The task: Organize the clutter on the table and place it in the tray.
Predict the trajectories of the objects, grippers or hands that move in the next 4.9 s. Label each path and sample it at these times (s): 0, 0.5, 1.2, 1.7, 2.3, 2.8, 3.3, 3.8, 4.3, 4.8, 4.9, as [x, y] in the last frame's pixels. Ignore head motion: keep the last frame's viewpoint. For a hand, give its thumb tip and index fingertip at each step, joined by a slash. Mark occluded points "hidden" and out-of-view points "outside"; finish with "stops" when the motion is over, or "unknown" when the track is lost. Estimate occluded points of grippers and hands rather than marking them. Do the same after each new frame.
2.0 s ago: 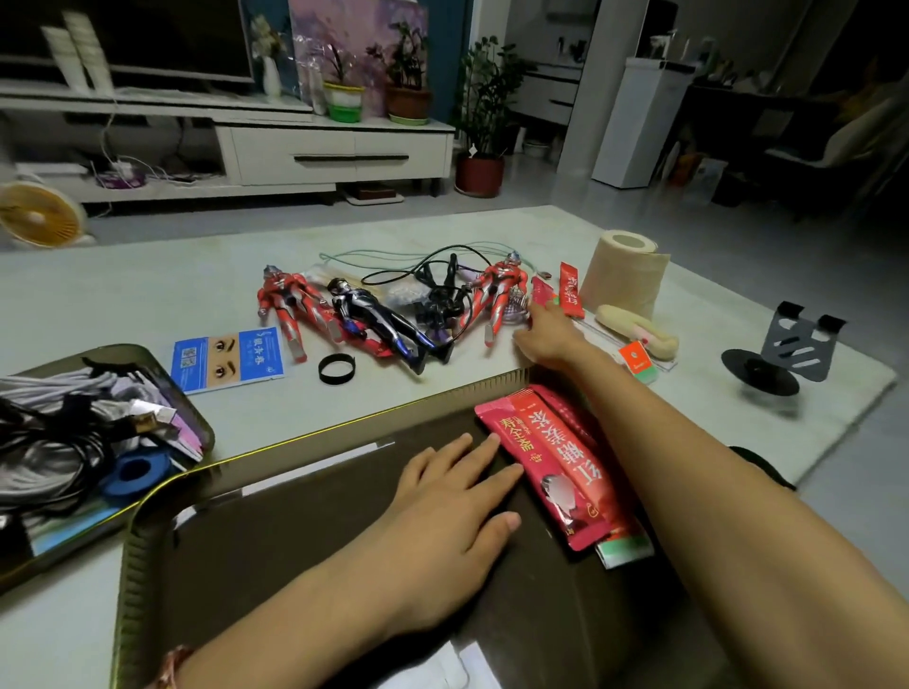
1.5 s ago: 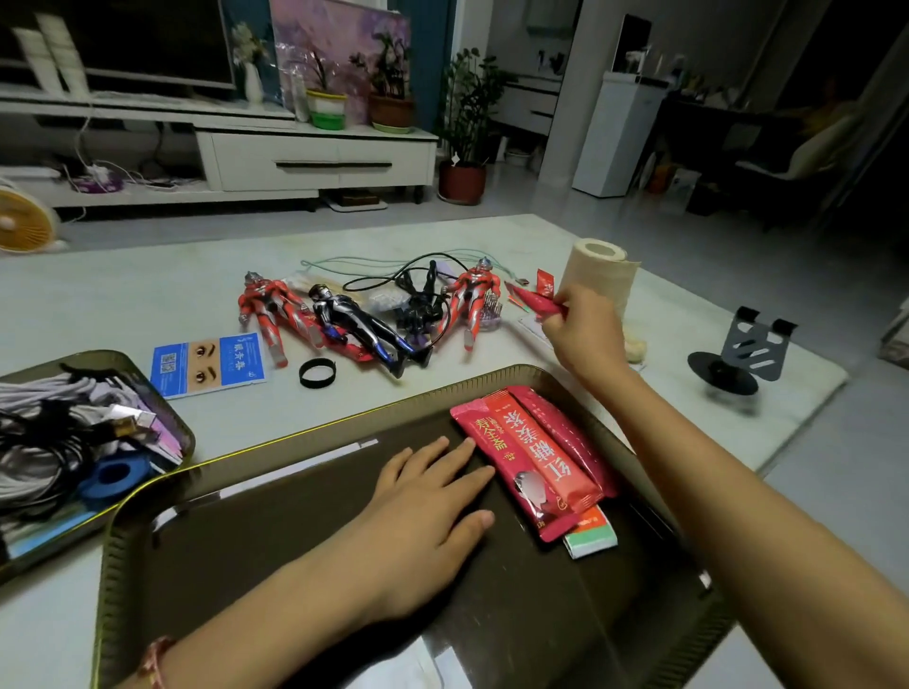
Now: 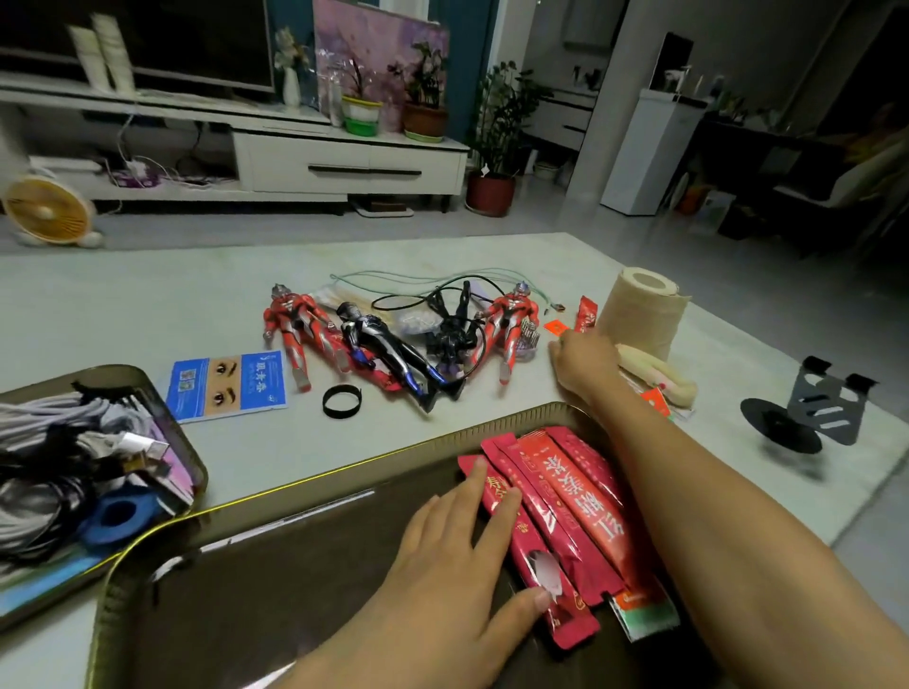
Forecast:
red drink sachet: [585, 315] [595, 331] [557, 495] stops
white packet with orange-green header: [650, 399] [650, 399] [650, 399] [601, 410] [671, 527] [650, 575] stops
cream oval hair clip: [656, 375] [656, 375] [656, 375] [656, 375] [656, 375] [656, 375] [638, 369] [553, 425] [510, 517] [499, 504] [499, 504]
long white packet with orange-green header: [560, 331] [560, 331] [560, 331] [560, 331] [560, 331] [560, 331] [560, 331] [560, 331] [560, 331] [610, 363] [610, 361]
left hand: [567, 610]/[533, 461] [531, 559]/[522, 518] [535, 553]/[535, 470] [535, 567]/[538, 482] [533, 594]/[528, 482] [574, 637]/[552, 473] [564, 634]/[587, 508] [453, 457]/[474, 409] [490, 487]/[524, 452] [559, 601]/[567, 486] [561, 599]/[568, 486]
right hand: [557, 339]/[570, 334] [638, 344]/[620, 334] [649, 408]/[634, 398] [601, 401]/[616, 408] [680, 514]/[666, 480] [644, 469]/[623, 464] [652, 386]/[660, 371] [552, 434]/[542, 395] [602, 388]/[596, 374] [638, 389]/[664, 385] [633, 391]/[664, 393]

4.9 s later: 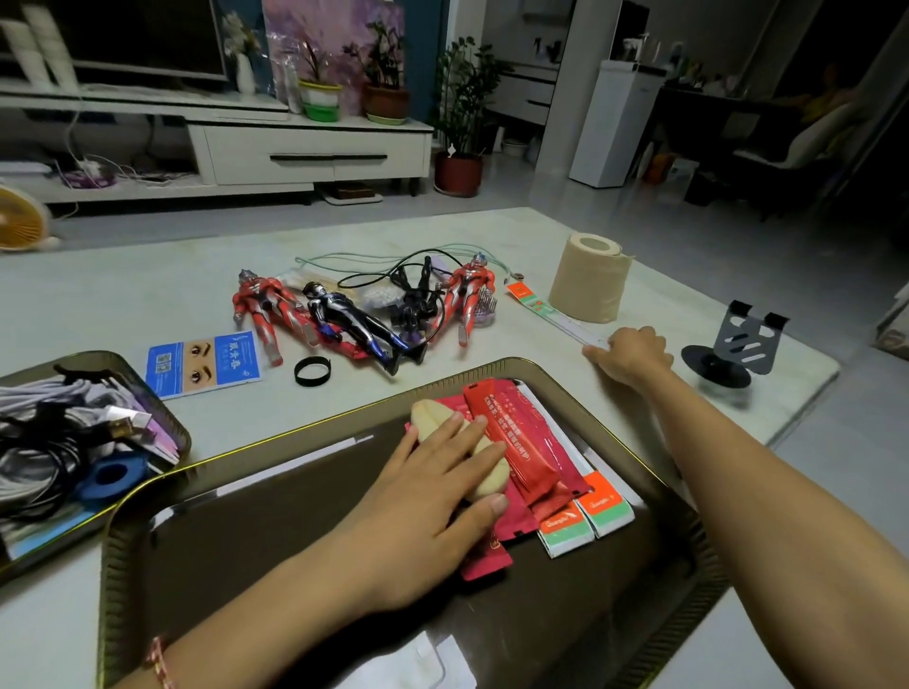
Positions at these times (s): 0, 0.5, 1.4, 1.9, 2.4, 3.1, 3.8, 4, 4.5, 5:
long white packet with orange-green header: [560, 318] [567, 324] [589, 451] stops
red and silver action figure: [268, 305] [268, 305] [268, 305] [268, 305] [233, 281] [245, 553] [249, 493] [249, 494] [265, 485] [265, 485]
black and blue action figure: [352, 321] [352, 321] [352, 321] [352, 321] [352, 321] [352, 321] [352, 321] [352, 321] [337, 318] [305, 303]
left hand: [499, 501]/[514, 421] [502, 517]/[513, 422] [351, 489]/[354, 424] [204, 518]/[251, 506] [177, 511]/[227, 493] [124, 524]/[111, 463] [200, 510]/[169, 456] [205, 508]/[191, 459] [210, 490]/[209, 447] [194, 482]/[183, 447]
right hand: [586, 346]/[615, 346] [602, 363]/[605, 347] [588, 480]/[589, 453] [300, 357]/[308, 337] [270, 315]/[269, 313] outside [245, 640]/[255, 519] [288, 552]/[265, 514] [348, 340]/[360, 306] [307, 324]/[320, 276]

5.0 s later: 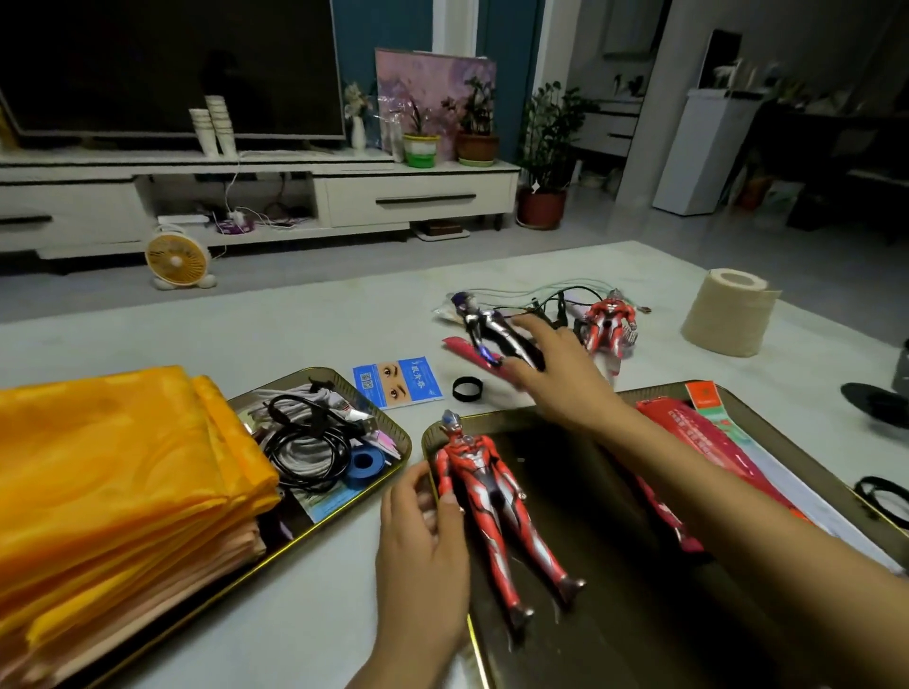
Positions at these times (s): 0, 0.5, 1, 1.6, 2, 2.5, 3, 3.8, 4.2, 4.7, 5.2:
black and blue action figure: [498, 334] [559, 482] [571, 506] stops
pink drink sachet: [476, 355] [476, 355] [495, 367] [497, 336] [596, 459] [606, 468] hidden hidden hidden [650, 508] [650, 508]
blue packet with eyebrow picture: [398, 382] [398, 382] [398, 382] [398, 382] [398, 382] [398, 382] [398, 382] [402, 384] [393, 381] [608, 427] [711, 451]
right hand: [504, 352]/[509, 311] [551, 496]/[551, 428] [530, 383]/[531, 371] [509, 355]/[496, 333] [624, 489]/[598, 446] [613, 494]/[599, 470] [422, 383]/[410, 349] [403, 396]/[402, 358] [399, 396]/[398, 384] [580, 412]/[599, 435] [725, 431]/[742, 445]

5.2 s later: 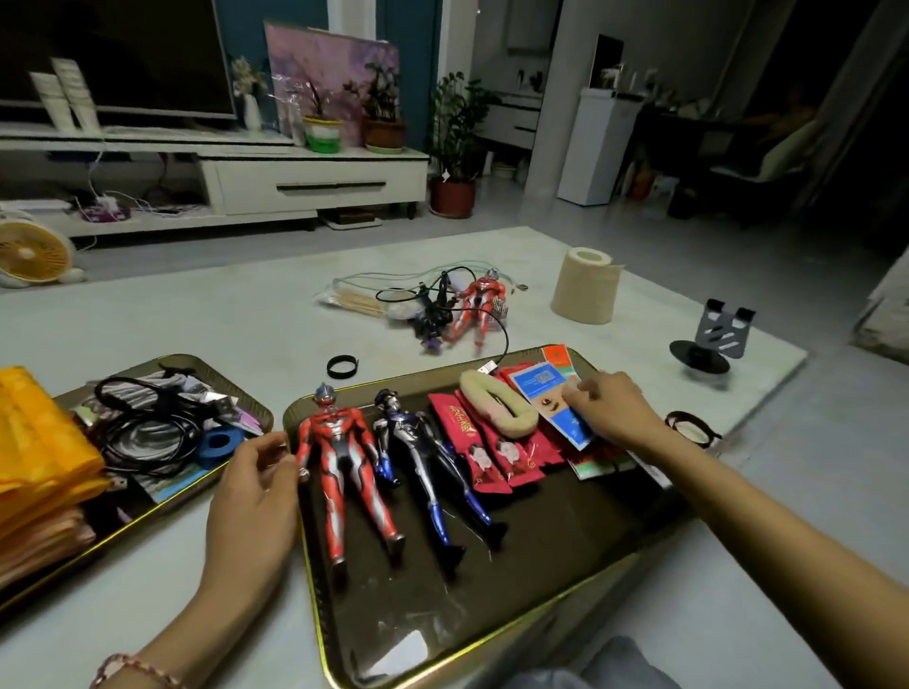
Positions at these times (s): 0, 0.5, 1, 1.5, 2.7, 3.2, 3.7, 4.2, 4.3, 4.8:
red and silver action figure: [479, 304] [479, 304] [479, 295] [502, 230] [445, 431] stops
purple, silver and black action figure: [433, 311] [433, 311] [433, 311] [433, 311] [425, 304] [450, 284] [467, 213] [457, 222] [438, 227] [361, 445]
right hand: [561, 384]/[577, 396] [513, 315]/[506, 330] [476, 318]/[488, 321] [503, 265]/[501, 275] [416, 328]/[437, 322] [465, 265]/[474, 262] [495, 126]/[509, 139] [465, 137]/[490, 145] [442, 123]/[461, 147] [325, 340]/[376, 354]

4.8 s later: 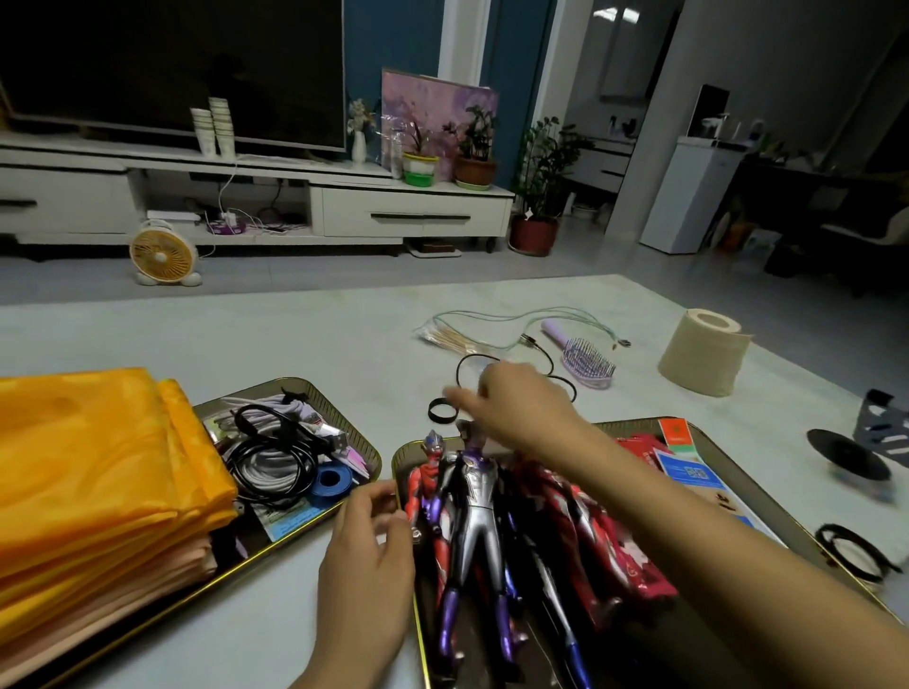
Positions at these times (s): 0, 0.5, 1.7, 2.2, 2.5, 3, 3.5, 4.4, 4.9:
clear bag of white cotton swabs: [500, 371] [496, 383] [670, 443] hidden hidden hidden [673, 471] stops
clear bag of wooden cotton swabs: [450, 338] [450, 338] [450, 338] [450, 338] [450, 338] [431, 339] [537, 284] [691, 465] [718, 480]
dark folding phone stand: [869, 433] [869, 433] [869, 433] [869, 433] [869, 433] [869, 433] [869, 433] [869, 433] [887, 438]
left hand: [398, 506]/[404, 477] [401, 510]/[408, 483] [405, 510]/[413, 482] [403, 502]/[416, 481] [392, 481]/[411, 482] [392, 479]/[410, 479] [387, 486]/[405, 485] [391, 496]/[411, 482] [371, 488]/[391, 472]
right hand: [441, 388]/[492, 411] [498, 388]/[483, 383] [671, 436]/[676, 433] [568, 367]/[555, 357] [462, 358]/[449, 347] [449, 348]/[454, 360] [538, 302]/[531, 299] [687, 478]/[676, 432] [893, 450]/outside

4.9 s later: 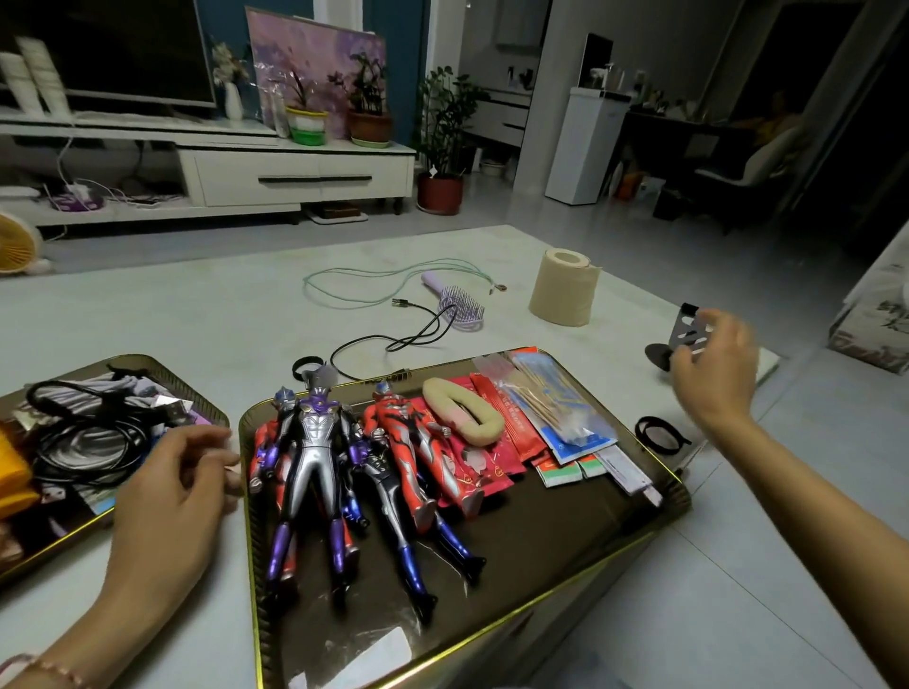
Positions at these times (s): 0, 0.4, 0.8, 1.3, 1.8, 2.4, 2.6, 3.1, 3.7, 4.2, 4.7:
dark folding phone stand: [683, 338] [684, 339] [666, 337] [595, 380] [693, 588] [731, 596] [725, 601] [619, 548] [564, 508] [538, 501] [493, 449]
dark gold-rimmed tray: [440, 490] [440, 490] [440, 490] [440, 490] [440, 490] [440, 490] [440, 490] [440, 490] [440, 490] [474, 464] [444, 420]
right hand: [685, 348]/[702, 316] [669, 341]/[704, 313] [684, 338]/[663, 314] [656, 387]/[690, 314] outside/[770, 546] [785, 521]/[729, 494] [728, 500]/[712, 485] [624, 517]/[613, 516] [597, 474]/[600, 473] [575, 470]/[564, 466] [517, 423]/[518, 419]

